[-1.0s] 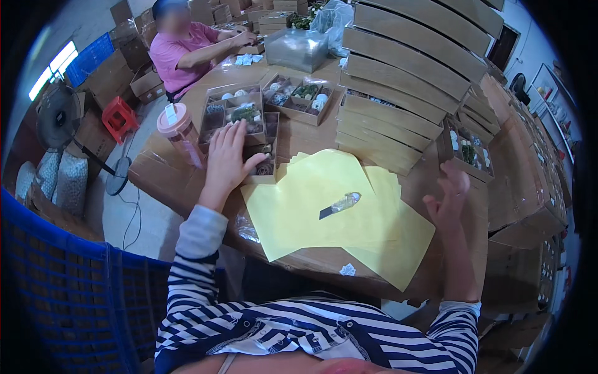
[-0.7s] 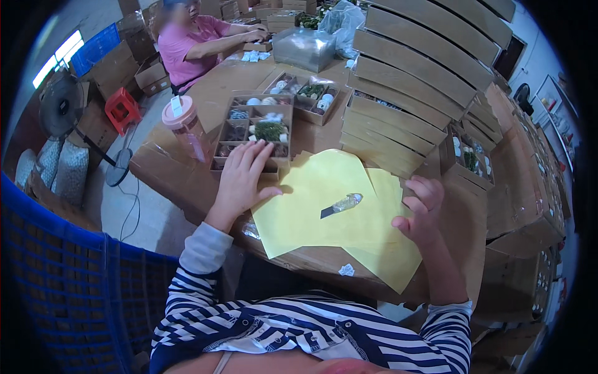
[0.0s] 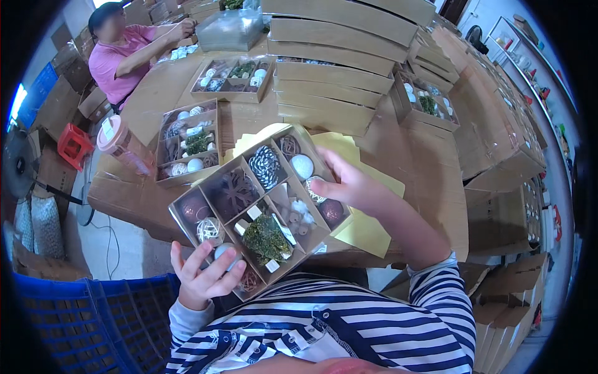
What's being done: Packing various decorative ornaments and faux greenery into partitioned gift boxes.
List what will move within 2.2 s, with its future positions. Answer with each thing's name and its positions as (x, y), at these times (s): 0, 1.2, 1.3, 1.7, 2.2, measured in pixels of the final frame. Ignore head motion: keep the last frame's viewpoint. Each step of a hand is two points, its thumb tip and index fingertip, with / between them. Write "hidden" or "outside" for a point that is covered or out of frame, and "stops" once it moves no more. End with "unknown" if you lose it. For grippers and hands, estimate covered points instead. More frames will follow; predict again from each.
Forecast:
partitioned ornament gift box with clear lid: (260, 209) (265, 184) (273, 179) (245, 237) (252, 266)
left hand: (234, 263)/(241, 264) (207, 240)/(211, 210) (224, 243)/(225, 213) (173, 296)/(127, 267) (256, 284)/(242, 259)
right hand: (305, 189)/(307, 154) (353, 216)/(331, 205) (332, 208)/(296, 204) (287, 264)/(287, 213) (267, 286)/(255, 251)

